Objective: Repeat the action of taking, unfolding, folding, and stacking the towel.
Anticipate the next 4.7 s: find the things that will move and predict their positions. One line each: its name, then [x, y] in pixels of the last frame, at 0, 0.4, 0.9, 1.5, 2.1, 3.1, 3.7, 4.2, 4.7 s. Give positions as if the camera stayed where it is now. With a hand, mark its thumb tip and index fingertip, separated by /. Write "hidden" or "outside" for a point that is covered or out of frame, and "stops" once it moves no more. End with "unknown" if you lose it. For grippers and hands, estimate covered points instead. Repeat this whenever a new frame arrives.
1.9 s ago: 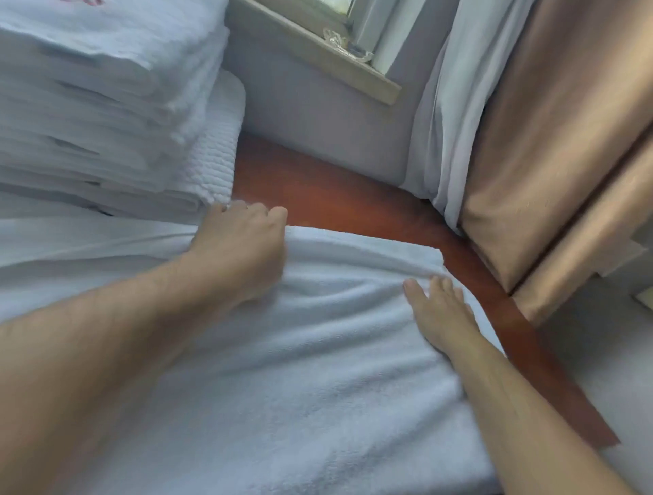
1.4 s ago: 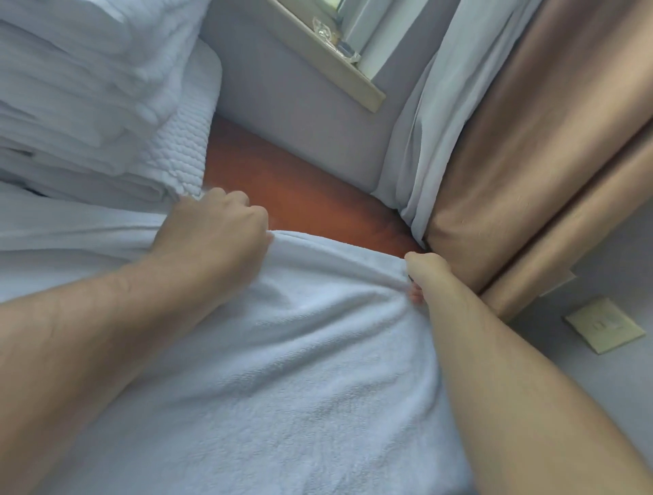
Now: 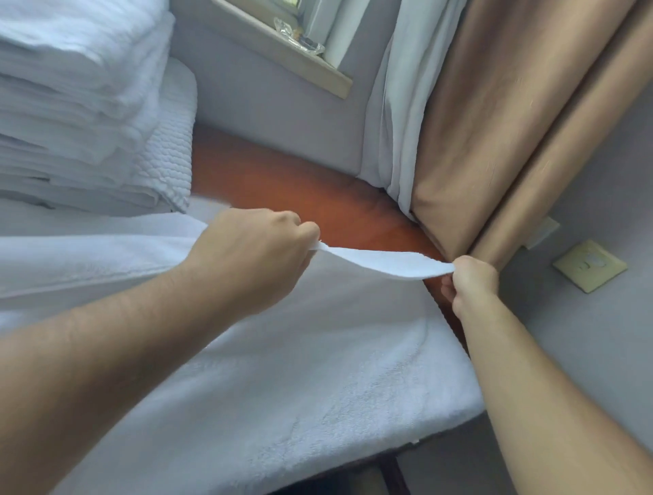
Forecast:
white towel with red flower emblem: [255, 367] [234, 390] [190, 393] [181, 333] [65, 386] [158, 358] [88, 399] [146, 363] [164, 326]
left hand: [313, 233]/[295, 243] [299, 303]/[269, 305] [234, 307]/[233, 260] outside outside outside outside outside unknown
right hand: [459, 268]/[450, 259] [460, 287]/[465, 275] [345, 256]/[339, 257] outside [141, 325]/[116, 310] [118, 270]/[158, 228] [42, 317]/[61, 278] outside [101, 454]/[44, 413]

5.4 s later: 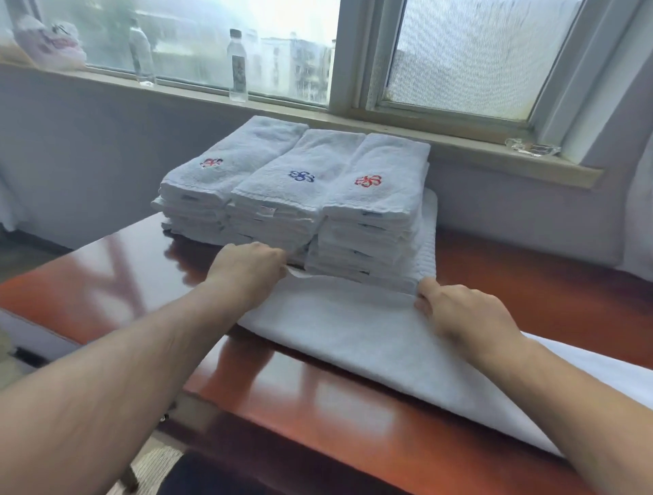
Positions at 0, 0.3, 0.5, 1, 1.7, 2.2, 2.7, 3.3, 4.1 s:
white towel with red flower emblem: [418, 342] [405, 338] [434, 355] [410, 350] [493, 392] [484, 399] [482, 413] [395, 329] [425, 332]
left hand: [281, 261]/[278, 262] [265, 269]/[273, 260] [357, 306]/[353, 292] [581, 390]/[576, 360] [587, 342]/[549, 341] [579, 339]/[543, 342] [543, 334]/[556, 338] [544, 334]/[543, 332] [264, 286]/[249, 260]
right hand: [417, 289]/[428, 295] [413, 313]/[418, 300] [470, 346]/[466, 321] outside outside outside outside outside [346, 323]/[339, 322]

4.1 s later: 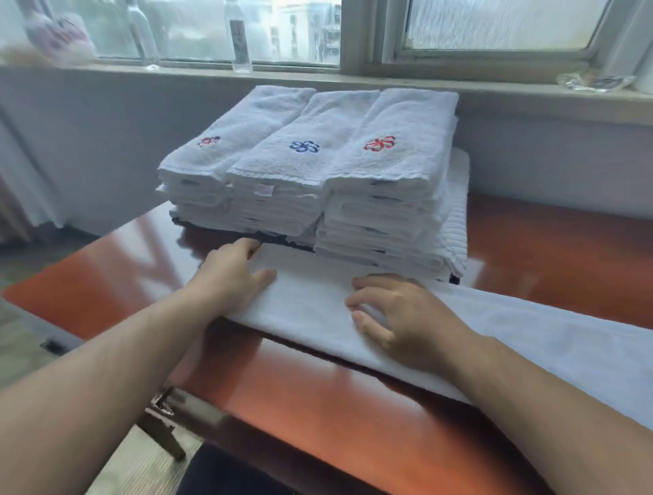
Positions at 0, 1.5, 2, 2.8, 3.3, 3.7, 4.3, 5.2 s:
white towel with red flower emblem: [454, 316] [471, 321] [473, 320] [561, 373] [573, 362] [652, 395] outside outside
left hand: [272, 271]/[255, 244] [272, 252]/[243, 253] [264, 253]/[249, 209] [574, 248]/[525, 206] [492, 291]/[499, 246] [624, 371]/[616, 318] outside outside/[648, 327]
right hand: [357, 311]/[351, 309] [380, 318]/[368, 323] [377, 314]/[373, 324] [617, 256]/[507, 276] [611, 297]/[582, 306] outside outside outside

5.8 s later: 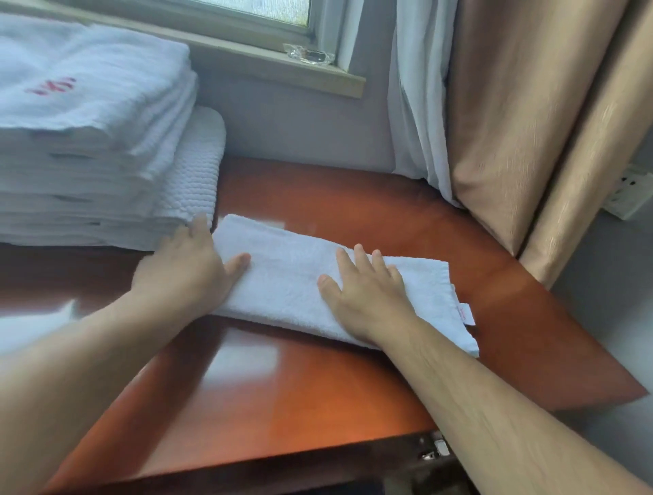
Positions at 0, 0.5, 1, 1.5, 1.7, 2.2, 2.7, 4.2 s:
white towel with red flower emblem: [316, 286] [252, 316] outside hidden hidden outside outside outside
left hand: [246, 252]/[200, 225] [178, 243]/[150, 233] outside unknown
right hand: [327, 276]/[342, 248] [256, 289]/[292, 279] [40, 99]/[51, 54] unknown

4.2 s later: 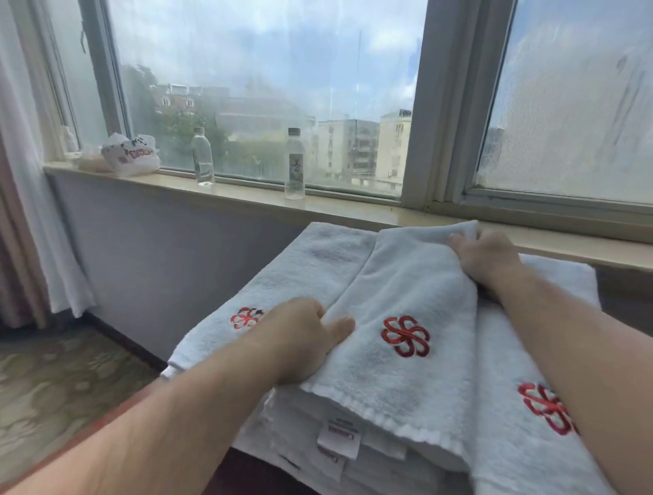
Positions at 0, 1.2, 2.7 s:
white towel with red flower emblem: [403, 322] [401, 331] [458, 362]
left hand: [354, 313]/[327, 332] [439, 401]/[352, 301] outside/[432, 451]
right hand: [451, 232]/[460, 249] [394, 266]/[404, 242] outside/[563, 414]

